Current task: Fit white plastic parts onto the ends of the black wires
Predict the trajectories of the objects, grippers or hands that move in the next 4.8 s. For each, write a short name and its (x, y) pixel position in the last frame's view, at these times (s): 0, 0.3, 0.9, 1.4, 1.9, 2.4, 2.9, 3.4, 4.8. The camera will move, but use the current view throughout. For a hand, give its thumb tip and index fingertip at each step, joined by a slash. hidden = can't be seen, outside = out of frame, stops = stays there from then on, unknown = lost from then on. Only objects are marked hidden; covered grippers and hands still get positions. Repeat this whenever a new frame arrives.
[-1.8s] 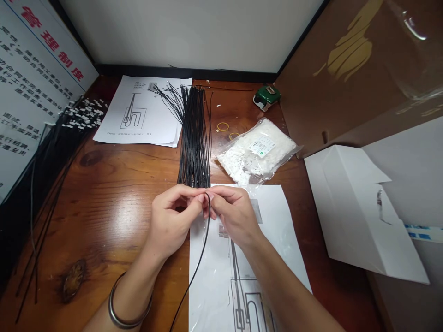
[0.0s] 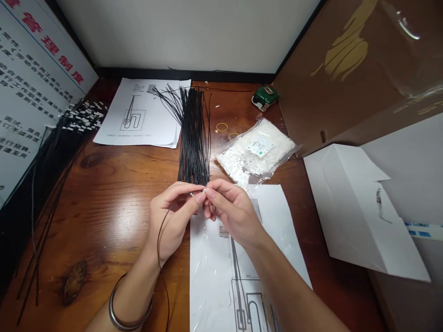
single black wire: (158, 247) (159, 247) (168, 248) (185, 211) (172, 255) (154, 245) (167, 253) (210, 255) (192, 259)
small white plastic connector: (205, 188) (204, 189) (205, 185) (203, 191) (203, 190) (203, 189) (206, 191) (205, 190) (208, 201)
left hand: (204, 195)/(205, 192) (203, 196)/(206, 188) (205, 195)/(210, 189) (198, 192)/(206, 202) (201, 193)/(208, 203) (206, 193)/(205, 197) (193, 183)/(200, 190) (208, 194)/(209, 202) (211, 201)/(203, 222)
right hand: (207, 190)/(205, 196) (204, 188)/(202, 195) (204, 187)/(203, 192) (205, 190)/(206, 194) (205, 191)/(205, 196) (204, 193)/(202, 193) (208, 188)/(207, 197) (205, 186)/(208, 195) (206, 193)/(225, 223)

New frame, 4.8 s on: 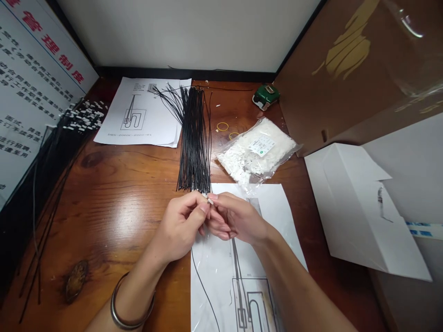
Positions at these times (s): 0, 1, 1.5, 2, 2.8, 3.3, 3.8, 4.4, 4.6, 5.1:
single black wire: (193, 258) (187, 261) (185, 260) (182, 260) stops
small white plastic connector: (209, 200) (208, 201) (206, 197) (205, 193) (205, 195) (208, 192) (207, 193) (204, 193) stops
left hand: (212, 200)/(204, 221) (206, 198)/(205, 214) (206, 194)/(203, 208) (206, 189)/(203, 196) (207, 193)/(202, 199) (209, 191)/(205, 194) (203, 198)/(207, 195) (206, 192)/(202, 197) stops
right hand: (207, 192)/(225, 222) (209, 195)/(217, 215) (208, 190)/(212, 205) (209, 188)/(211, 200) stops

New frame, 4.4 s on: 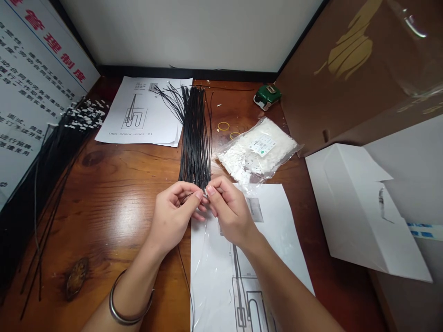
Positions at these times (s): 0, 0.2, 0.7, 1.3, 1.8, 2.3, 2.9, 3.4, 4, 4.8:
right hand: (209, 187)/(209, 198) (208, 186)/(208, 196) (207, 187)/(209, 198) (209, 185)/(210, 195) (208, 187)/(210, 197) (205, 188)/(209, 199) (205, 183)/(207, 196) (207, 185)/(209, 201) (208, 188)/(215, 208) (208, 189)/(215, 208)

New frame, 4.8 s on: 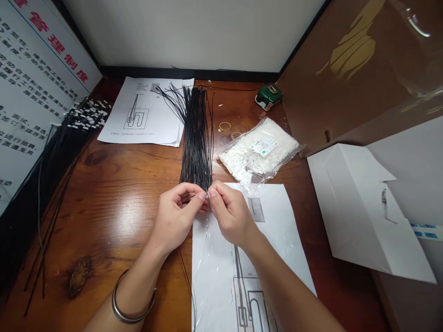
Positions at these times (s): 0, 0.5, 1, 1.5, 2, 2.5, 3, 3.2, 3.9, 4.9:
single black wire: (183, 258) (182, 259) (182, 259) (183, 262) (183, 263) (184, 267) (185, 256) (198, 253) (191, 252) (212, 251)
small white plastic connector: (208, 194) (208, 194) (206, 195) (206, 195) (204, 195) (205, 195) (205, 187) stops
left hand: (207, 193)/(205, 198) (208, 193)/(207, 198) (207, 195)/(206, 201) (208, 195)/(206, 201) (208, 196)/(205, 201) (208, 194)/(204, 199) (206, 189)/(204, 193) (199, 188)/(202, 194) stops
right hand: (210, 189)/(217, 208) (210, 188)/(218, 207) (208, 190)/(216, 208) (207, 191)/(217, 208) (206, 191)/(214, 209) (206, 188)/(213, 207) (207, 185)/(203, 185) (207, 188)/(199, 188) stops

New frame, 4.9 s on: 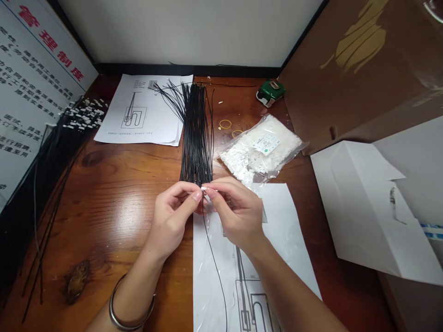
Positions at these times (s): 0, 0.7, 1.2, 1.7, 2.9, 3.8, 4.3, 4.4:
single black wire: (213, 256) (216, 258) (204, 258) (195, 257) (187, 260) (186, 261) stops

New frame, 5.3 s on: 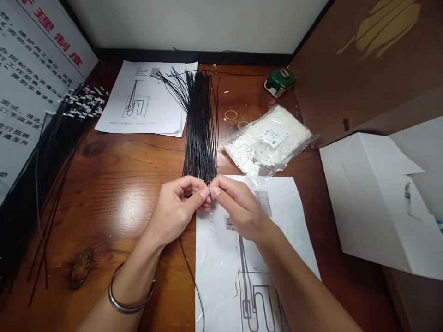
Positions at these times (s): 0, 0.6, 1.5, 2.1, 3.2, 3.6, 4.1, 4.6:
single black wire: (185, 256) (183, 261) (182, 262) (182, 262) (197, 246) (212, 248) (218, 248) (216, 249)
small white plastic connector: (210, 190) (209, 191) (210, 192) (209, 192) (208, 178) stops
left hand: (214, 192)/(211, 197) (213, 193)/(209, 199) (212, 194)/(210, 198) (211, 194)/(209, 200) (208, 182)/(210, 187) (210, 182)/(208, 178) (209, 182)/(210, 179) (211, 182)/(210, 182)
right hand: (212, 187)/(213, 204) (210, 189)/(211, 206) (213, 190)/(213, 207) (211, 192)/(213, 208) (215, 183)/(206, 177) (217, 179)/(209, 181) stops

